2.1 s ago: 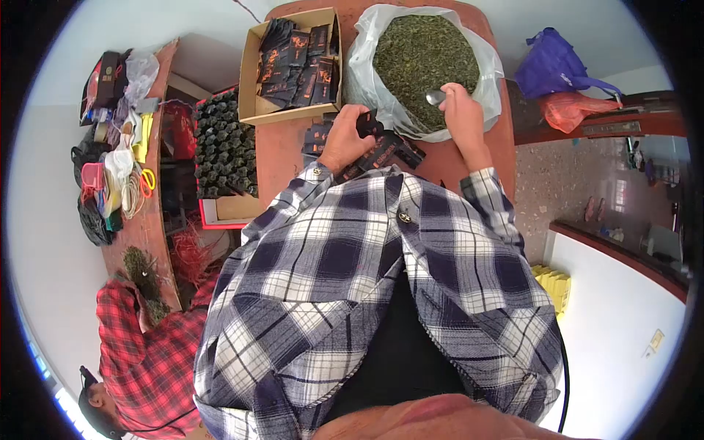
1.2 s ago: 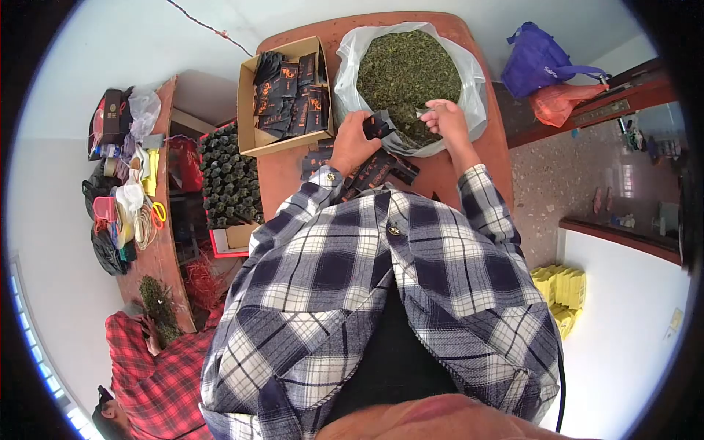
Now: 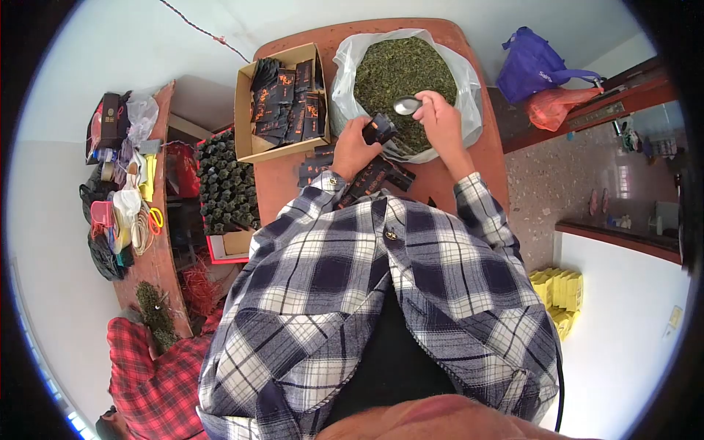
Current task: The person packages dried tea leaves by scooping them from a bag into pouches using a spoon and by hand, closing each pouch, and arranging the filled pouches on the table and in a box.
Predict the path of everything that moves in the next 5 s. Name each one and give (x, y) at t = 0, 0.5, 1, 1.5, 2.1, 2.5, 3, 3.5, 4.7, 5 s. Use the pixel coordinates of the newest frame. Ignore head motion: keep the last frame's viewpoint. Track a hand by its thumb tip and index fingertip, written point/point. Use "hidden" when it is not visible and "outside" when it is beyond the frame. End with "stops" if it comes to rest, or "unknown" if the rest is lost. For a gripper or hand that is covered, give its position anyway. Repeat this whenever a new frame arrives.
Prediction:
metal spoon: (414, 106) (403, 131) (413, 109) (400, 116) (411, 110) (402, 126) (408, 108) (389, 112) (411, 123) (410, 127)
black tea pouch with orange print: (378, 130) (376, 131) (377, 129) (381, 127) (372, 130) (375, 127) (375, 125) (376, 122) (232, 235) (244, 226)
left hand: (377, 145)/(367, 122) (375, 145)/(364, 121) (375, 142)/(365, 119) (378, 141)/(367, 118) (373, 144)/(360, 121) (375, 142)/(365, 119) (376, 140)/(366, 117) (376, 138)/(363, 114) (240, 236)/(229, 237) (252, 228)/(238, 228)
right hand: (426, 99)/(418, 97) (414, 117)/(406, 118) (435, 100)/(425, 100) (407, 113)/(402, 108) (420, 102)/(414, 102) (421, 115)/(412, 116) (431, 99)/(419, 98) (399, 117)/(393, 105) (428, 115)/(423, 111) (428, 115)/(422, 112)

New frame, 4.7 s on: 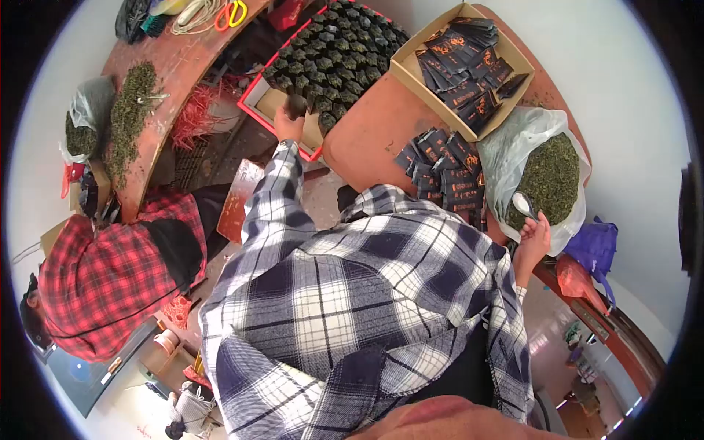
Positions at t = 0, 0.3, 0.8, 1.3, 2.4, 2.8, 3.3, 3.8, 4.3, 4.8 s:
metal spoon: (527, 209) (527, 212) (527, 211) (519, 218) (537, 207) (543, 204) (541, 203) (544, 211) (545, 215) (557, 222)
left hand: (302, 116)/(289, 105) (312, 117)/(298, 104) (315, 125)/(295, 104) (427, 163)/(435, 147) (413, 247)/(417, 241) (380, 223)/(382, 217) (406, 235)/(404, 227) (399, 237)/(396, 229) (393, 237)/(391, 228) (394, 234)/(392, 224)
right hand: (543, 221)/(540, 213) (545, 224)/(542, 215) (542, 224)/(539, 215) (530, 230)/(528, 222) (530, 206)/(532, 201) (548, 211)/(547, 204) (549, 208)/(546, 202) (558, 224)/(554, 217) (558, 228)/(556, 221) (568, 239)/(566, 228)

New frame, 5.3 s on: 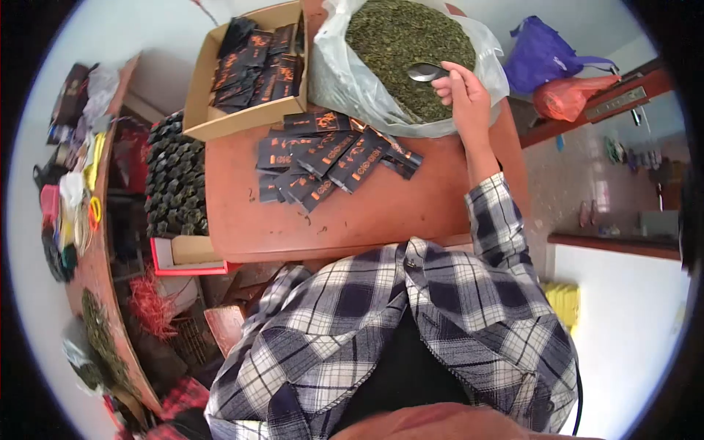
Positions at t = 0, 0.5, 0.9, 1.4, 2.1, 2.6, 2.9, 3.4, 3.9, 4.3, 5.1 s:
metal spoon: (433, 73) (425, 73) (426, 77) (417, 77) (414, 82) (418, 79) (414, 82) (404, 92) (387, 118) (390, 130) (393, 104)
black tea pouch with orange print: hidden hidden hidden hidden hidden (324, 154) (321, 151) (322, 140) (345, 125) (359, 123) (367, 106)
left hand: (341, 261)/(335, 249) (335, 330)/(336, 316) (474, 413)/(510, 410) (460, 438)/(498, 432) (442, 365)/(459, 330) (327, 173)/(303, 144) (316, 168)/(295, 141) (332, 147)/(309, 114) (356, 134)/(330, 99) (359, 142)/(337, 109) (367, 133)/(344, 103)
right hand: (453, 73)/(443, 65) (443, 81)/(434, 68) (446, 85)/(436, 73) (440, 86)/(431, 73) (435, 89)/(426, 74) (441, 85)/(430, 72) (435, 88)/(425, 74) (425, 100)/(415, 86) (413, 124)/(403, 113) (401, 120)/(391, 115) (407, 101)/(393, 97)

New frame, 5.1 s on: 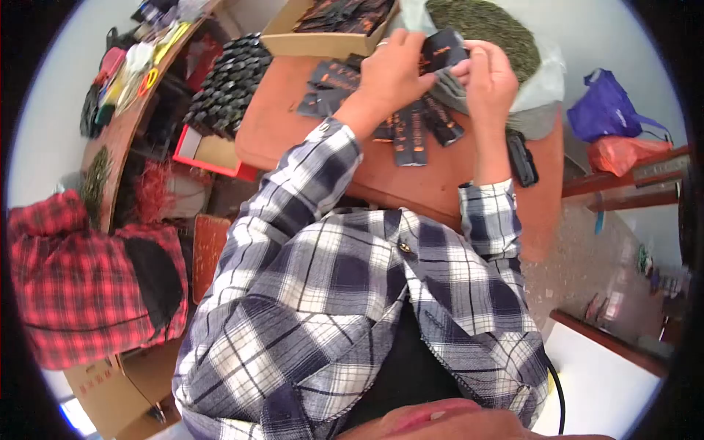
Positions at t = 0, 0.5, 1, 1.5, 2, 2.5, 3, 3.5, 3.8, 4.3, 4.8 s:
metal spoon: (463, 49) (454, 58) (460, 67) (483, 58) (480, 64) (494, 64) (508, 56) (495, 49) (490, 53) (523, 31) (515, 40)
black tea pouch with orange print: (440, 52) (417, 56) (428, 66) (438, 59) (448, 43) (451, 56) (460, 58) (461, 61) (461, 64) (454, 64) (455, 62)
left hand: (432, 75)/(421, 40) (412, 72)/(407, 41) (422, 80)/(420, 51) (432, 74)/(425, 46) (441, 59)/(430, 31) (441, 72)/(430, 49) (453, 76)/(438, 53) (458, 79)/(439, 56) (453, 82)/(438, 60) stops
right hand: (477, 49)/(465, 45) (474, 53)/(459, 52) (484, 64)/(469, 62) (519, 58)/(504, 56) (492, 56)/(488, 59) (513, 59)/(502, 57) (529, 51)/(516, 50) (513, 45)/(503, 44) (504, 47)/(494, 44) (529, 30)/(526, 30) (506, 54)/(506, 59)

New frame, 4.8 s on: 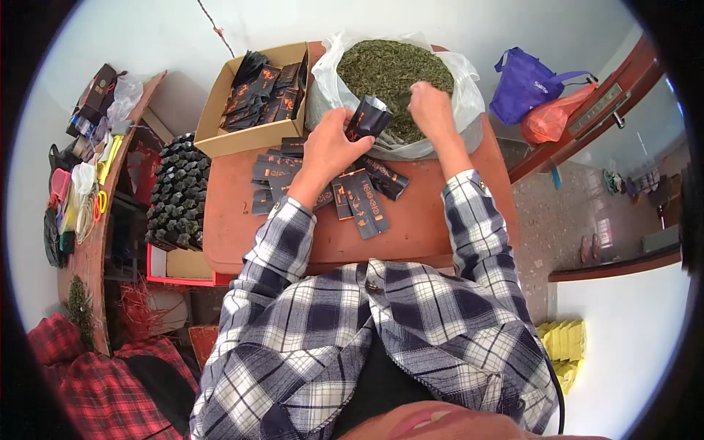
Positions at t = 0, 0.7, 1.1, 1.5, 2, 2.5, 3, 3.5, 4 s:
metal spoon: (416, 73) (409, 93) (388, 101) (414, 107) (404, 115) (411, 97) (378, 104) (423, 84) (415, 94)
black tea pouch with orange print: (367, 120) (366, 117) (370, 117) (367, 120) (368, 120) (369, 119) (370, 115) (293, 111) (165, 253)
left hand: (368, 140)/(350, 120) (365, 137)/(347, 117) (369, 138)/(349, 118) (366, 140)/(348, 120) (369, 140)/(350, 121) (370, 138)/(351, 118) (367, 137)/(349, 119) (303, 134)/(281, 111) (175, 258)/(162, 258)
right hand: (411, 90)/(413, 93) (434, 82)/(423, 83) (404, 92)/(393, 95) (425, 92)/(422, 95) (422, 99)/(412, 102) (430, 82)/(419, 85) (393, 100)/(382, 93) (454, 93)/(447, 81) (442, 98)/(436, 89)

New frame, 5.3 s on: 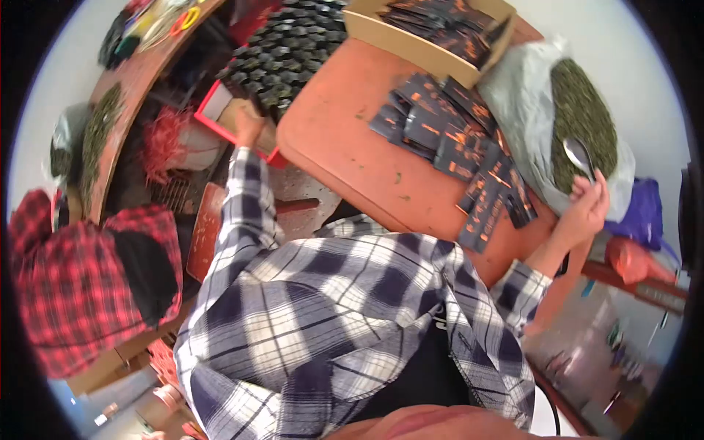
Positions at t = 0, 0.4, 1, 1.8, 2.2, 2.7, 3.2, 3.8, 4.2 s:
metal spoon: (583, 161) (583, 161) (575, 159) (561, 158) (550, 161) (564, 169) stops
black tea pouch with orange print: (470, 104) (470, 104) (484, 123) (502, 88) (505, 95) (531, 139) (537, 149) (536, 145) (529, 137)
left hand: (262, 117)/(247, 104) (364, 93)/(366, 74) (474, 128)/(477, 106) (497, 71)/(501, 70) (498, 76)/(505, 78) (529, 144)/(533, 124) (521, 162)/(547, 126) (522, 163)/(543, 129) (512, 148)/(540, 123)
right hand: (597, 184)/(597, 170) (597, 184)/(595, 169) (588, 179)/(586, 166) (586, 180)/(579, 167) (580, 176)/(569, 164) (577, 173)/(565, 161) (576, 174)/(562, 162) (585, 183)/(576, 171) (588, 185)/(577, 173)

